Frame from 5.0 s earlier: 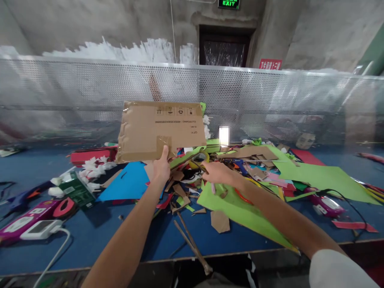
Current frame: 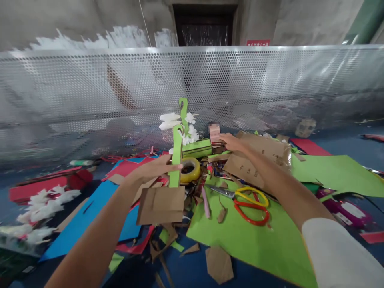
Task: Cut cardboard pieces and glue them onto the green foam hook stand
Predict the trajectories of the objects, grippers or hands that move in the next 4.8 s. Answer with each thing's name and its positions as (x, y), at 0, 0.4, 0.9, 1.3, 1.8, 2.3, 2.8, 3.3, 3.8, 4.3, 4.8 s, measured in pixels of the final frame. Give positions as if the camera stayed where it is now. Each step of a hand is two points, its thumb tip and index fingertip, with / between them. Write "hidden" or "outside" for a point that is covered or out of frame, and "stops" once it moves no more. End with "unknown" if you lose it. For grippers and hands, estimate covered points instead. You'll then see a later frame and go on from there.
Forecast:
green hook stand with cardboard base: (173, 182) (169, 181) (177, 178) (189, 173) (196, 158) (202, 156) (200, 153) (201, 151) (205, 143) (205, 144) (206, 147)
cardboard strip: (215, 134) (213, 134) (216, 136) (176, 178) (195, 155) (206, 152) (201, 151) (203, 153) (208, 155) (208, 154) (210, 151)
small cardboard polygon: hidden hidden hidden hidden hidden (163, 176) (169, 167) (175, 164) (174, 161) stops
left hand: (184, 166)/(183, 159) (181, 164)/(183, 162) (183, 160)/(185, 158) (193, 160)/(195, 157) unknown
right hand: (226, 145)/(215, 140) (226, 145)/(218, 140) (214, 138)/(215, 144) (191, 176)/(200, 171) (200, 158)/(205, 157) (205, 154)/(208, 152) (203, 152)/(207, 153) (205, 151)/(209, 152) (209, 151)/(210, 148) (209, 150)/(212, 148) (210, 149)/(214, 148)

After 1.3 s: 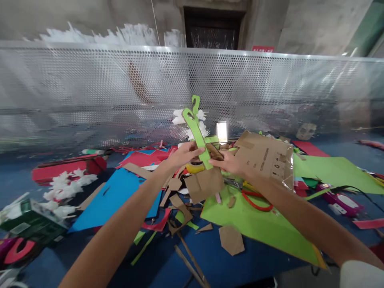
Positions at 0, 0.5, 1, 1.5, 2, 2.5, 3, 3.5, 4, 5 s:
green hook stand with cardboard base: (205, 162) (209, 150) (214, 148) (213, 145) (214, 143) (219, 136) (219, 137) (219, 140) (208, 157) (194, 178)
cardboard strip: (214, 152) (220, 142) (226, 140) (227, 137) (228, 138) (231, 141) (233, 139) (233, 138) (218, 145) (209, 155)
small cardboard polygon: hidden hidden (177, 165) (184, 156) (188, 155) (188, 151) (187, 150) (187, 150) (179, 144) (186, 167)
right hand: (205, 164)/(211, 162) (212, 150)/(216, 150) (217, 147)/(219, 146) (216, 144)/(219, 146) (219, 143)/(222, 145) (222, 143)/(222, 141) (222, 143)/(224, 142) (223, 142)/(226, 142) (209, 155)/(215, 157) (204, 160)/(204, 156)

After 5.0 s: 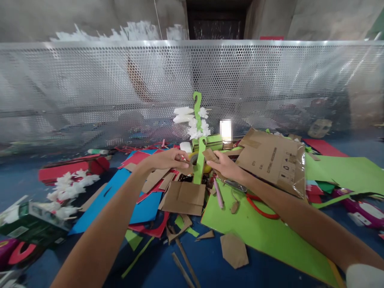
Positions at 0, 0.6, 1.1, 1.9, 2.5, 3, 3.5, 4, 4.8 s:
green hook stand with cardboard base: (195, 180) (195, 180) (196, 180) (197, 150) (179, 144) (188, 145) (188, 166) (189, 168) (186, 184)
cardboard strip: (211, 157) (224, 185) stops
small cardboard polygon: (187, 169) (202, 168) (212, 169) (215, 159) (214, 155) (215, 155) hidden hidden (217, 149)
cardboard hexagon: (234, 250) (234, 250) (234, 250) (234, 250) (234, 250) (234, 250) (234, 250) (236, 255) (209, 151)
left hand: (190, 167)/(190, 165) (202, 167)/(198, 163) (200, 173)/(187, 173) (198, 149)/(197, 138) (201, 158)/(198, 151) (199, 158)/(193, 156) (191, 172)/(192, 165) (192, 173)/(190, 169) (216, 158)/(217, 150)
right hand: (205, 161)/(206, 156) (208, 175)/(210, 171) (216, 171)/(217, 165) (208, 166)/(215, 161) (203, 163)/(205, 149) (207, 165)/(206, 152) (227, 243)/(214, 235) (233, 254)/(231, 247) (211, 152)/(211, 145)

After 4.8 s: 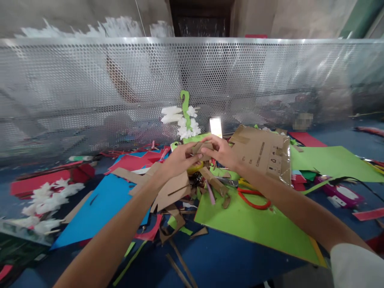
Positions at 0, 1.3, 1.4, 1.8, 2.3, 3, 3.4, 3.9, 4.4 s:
cardboard hexagon: (198, 150) (199, 149) (198, 150) (195, 145) (188, 143) (192, 149) (194, 150) (195, 153) (198, 151)
left hand: (205, 156)/(206, 149) (198, 156)/(202, 145) (199, 156)/(203, 146) (198, 149)/(198, 140) (191, 143)/(187, 142) (195, 147)/(196, 137) (199, 156)/(201, 138) (202, 156)/(209, 142) (209, 159)/(208, 141)
right hand: (200, 151)/(200, 143) (207, 149)/(204, 138) (208, 150)/(205, 140) (204, 147)/(203, 139) (205, 147)/(204, 139) (201, 150)/(198, 141) (202, 151)/(199, 141) stops

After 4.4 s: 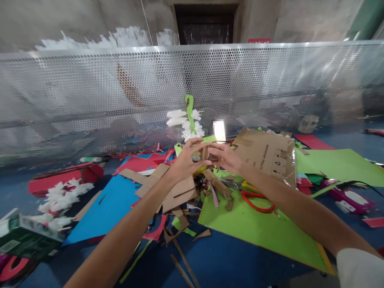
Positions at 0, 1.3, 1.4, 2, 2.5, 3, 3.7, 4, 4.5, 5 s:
small cardboard polygon: (206, 153) (210, 150) (212, 149) (208, 149) (207, 151) (207, 145) (205, 149) (205, 152) (209, 155) (213, 148)
cardboard hexagon: (202, 153) (195, 144) (190, 142) (202, 148) (201, 151) (193, 146) (194, 147) (201, 153) (204, 155) (184, 140)
left hand: (212, 161)/(212, 144) (201, 149)/(200, 135) (198, 146)/(197, 137) (203, 151)/(204, 147) (207, 158)/(211, 143) (200, 142)/(200, 143) (201, 147)/(201, 143) (208, 160)/(212, 143) (209, 161)/(215, 145) (191, 144)/(189, 129)
right hand: (208, 150)/(203, 147) (213, 150)/(205, 143) (214, 150)/(206, 142) (208, 154)/(202, 142) (206, 153)/(203, 142) (205, 157)/(202, 139) (205, 155)/(201, 143) (207, 154)/(202, 145) (209, 153)/(203, 146) (217, 148)/(208, 141)

